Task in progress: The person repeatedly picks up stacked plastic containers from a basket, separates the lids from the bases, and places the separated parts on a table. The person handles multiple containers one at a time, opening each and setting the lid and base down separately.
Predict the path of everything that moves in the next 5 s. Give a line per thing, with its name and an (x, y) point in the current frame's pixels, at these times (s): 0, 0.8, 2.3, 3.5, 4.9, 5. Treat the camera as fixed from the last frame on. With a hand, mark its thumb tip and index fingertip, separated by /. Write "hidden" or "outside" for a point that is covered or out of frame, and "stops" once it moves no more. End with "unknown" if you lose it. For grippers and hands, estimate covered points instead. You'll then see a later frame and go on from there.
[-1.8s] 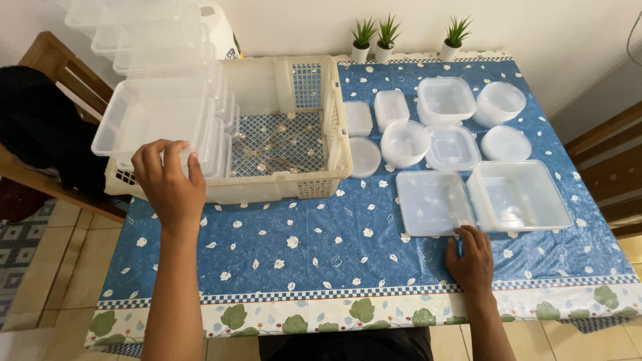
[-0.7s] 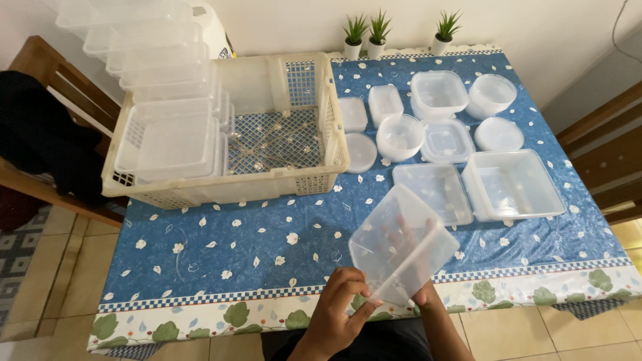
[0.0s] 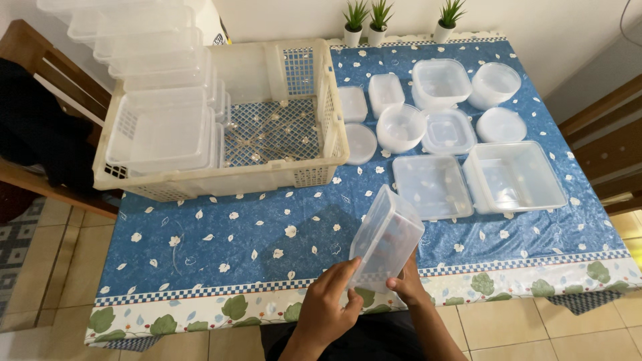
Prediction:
clear rectangular plastic container base: (390, 241) (372, 246) (371, 311) (372, 311) (380, 304) (382, 303)
clear rectangular plastic lid: (371, 236) (354, 243) (343, 312) (346, 315) (359, 312) (361, 312)
left hand: (354, 292)/(357, 258) (346, 296)/(357, 259) (360, 330)/(342, 321) (362, 341)/(343, 310) (341, 282)/(337, 281) (338, 273)/(332, 276)
right hand: (389, 281)/(403, 228) (388, 297)/(405, 220) (398, 325)/(352, 264) (396, 314)/(350, 272) (408, 314)/(367, 276) (411, 312)/(373, 273)

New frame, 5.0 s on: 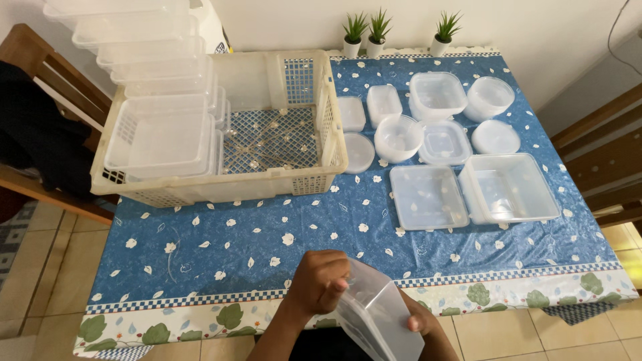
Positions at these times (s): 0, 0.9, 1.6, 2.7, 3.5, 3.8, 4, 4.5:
clear rectangular plastic container base: (381, 312) (379, 308) (378, 306) (374, 303) (385, 300) (388, 295) (398, 289) (399, 293)
clear rectangular plastic lid: (360, 321) (363, 320) (360, 316) (356, 311) (368, 309) (365, 309) (374, 304) (377, 301)
left hand: (339, 280)/(332, 284) (328, 267)/(318, 276) (307, 243)/(310, 268) (303, 239)/(320, 270) (317, 252)/(343, 252) (311, 253)/(339, 269) (314, 256)/(343, 265) (329, 249)/(357, 250)
right hand: (410, 321)/(371, 281) (417, 332)/(388, 285) (429, 345)/(394, 282) (414, 331)/(372, 261) (429, 332)/(384, 259) (427, 339)/(384, 257) (430, 332)/(394, 254) (421, 323)/(394, 260)

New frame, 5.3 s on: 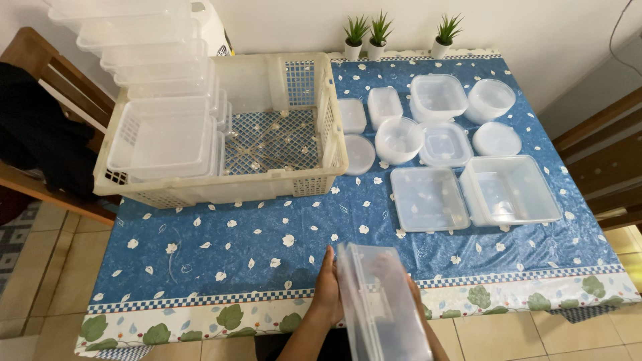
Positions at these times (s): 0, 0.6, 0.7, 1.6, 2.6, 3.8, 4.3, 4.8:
clear rectangular plastic container base: (389, 303) (372, 312) (372, 311) (368, 312) (363, 309) (385, 293) (524, 260) (552, 197)
clear rectangular plastic lid: (359, 305) (354, 318) (354, 318) (347, 318) (339, 315) (307, 315) (271, 311) (280, 308)
left hand: (328, 248)/(357, 254) (308, 242)/(315, 273) (306, 242)/(315, 274) (304, 241)/(316, 270) (291, 245)/(310, 269) (291, 252)/(313, 273) (257, 255)/(283, 272) (261, 251)/(286, 270)
right hand: (374, 284)/(381, 257) (416, 339)/(365, 266) (412, 337)/(366, 265) (403, 351)/(364, 275) (390, 359)/(367, 280) (419, 342)/(412, 259) (519, 278)/(542, 237) (557, 220)/(596, 212)

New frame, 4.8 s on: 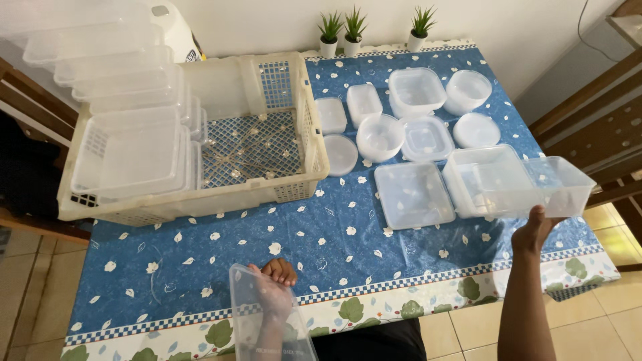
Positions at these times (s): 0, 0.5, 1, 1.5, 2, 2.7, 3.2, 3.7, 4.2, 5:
clear rectangular plastic container base: (532, 188) (507, 182) (502, 178) (495, 180) stops
clear rectangular plastic lid: (269, 320) (270, 318) (272, 317) (274, 317) (315, 293) (373, 244) (414, 195) stops
left hand: (245, 263)/(273, 280) (244, 263)/(273, 280) (245, 263)/(274, 280) (248, 262)/(276, 279) (269, 259)/(291, 264) (272, 264)/(288, 262) (275, 262)/(293, 261) (281, 261)/(298, 264) (283, 262)/(300, 266) (292, 260)/(298, 265)
right hand: (537, 208)/(573, 197) (521, 218)/(560, 199) (502, 209)/(529, 196) (491, 216)/(518, 200) (388, 287)/(368, 278) (415, 269)/(416, 262) (421, 232)/(420, 227) (416, 231)/(419, 223) (420, 229)/(417, 224) (414, 233)/(417, 221)

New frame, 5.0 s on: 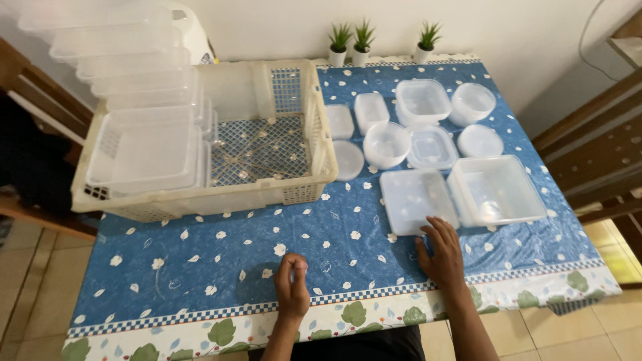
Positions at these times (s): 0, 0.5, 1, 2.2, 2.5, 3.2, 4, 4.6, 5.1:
clear rectangular plastic container base: (145, 152) (145, 152) (148, 151) (157, 146) (317, 236) (379, 253) (364, 293) stops
clear rectangular plastic lid: (139, 146) (139, 146) (142, 144) (141, 141) (300, 238) (361, 247) (360, 301) stops
left hand: (299, 260)/(305, 266) (208, 177)/(147, 158) (195, 177)/(132, 151) (172, 190)/(126, 150) (279, 331)/(280, 240) (331, 288)/(349, 258) (319, 213)/(314, 243) (321, 222)/(320, 240) (328, 226)/(323, 246)
right hand: (420, 239)/(423, 228) (422, 240)/(426, 230) (422, 239)/(424, 234) (426, 240)/(429, 234) (406, 256)/(426, 233) (357, 305)/(412, 236) (412, 298)/(349, 257) stops

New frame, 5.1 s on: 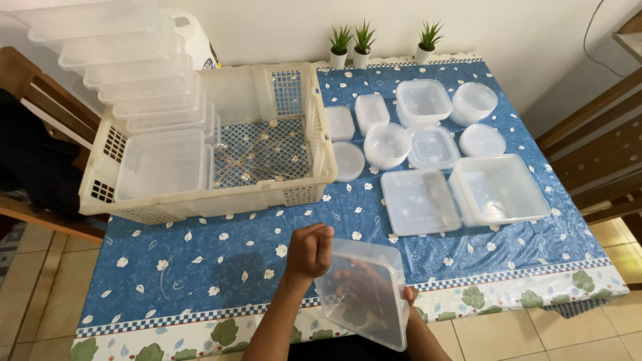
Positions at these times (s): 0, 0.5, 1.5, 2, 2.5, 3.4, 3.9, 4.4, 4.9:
clear rectangular plastic container base: (364, 290) (365, 293) (360, 300) (361, 301) (363, 295) (359, 291) (371, 284) (374, 282) (378, 281)
clear rectangular plastic lid: (359, 298) (358, 299) (353, 305) (353, 306) (355, 301) (351, 298) (365, 289) (367, 287) (369, 284)
left hand: (328, 226)/(324, 246) (371, 250)/(342, 257) (419, 280)/(379, 282) (418, 291)/(383, 284) (373, 249)/(357, 251) (293, 233)/(309, 258) (312, 242)/(341, 251) (311, 244)/(341, 256) (315, 246)/(345, 255)
right hand: (409, 294)/(347, 259) (416, 297)/(357, 262) (416, 298)/(360, 262) (412, 296)/(357, 260) (411, 297)/(359, 260) (407, 299)/(350, 257) (413, 298)/(358, 247) (417, 298)/(364, 244) (412, 308)/(369, 243)

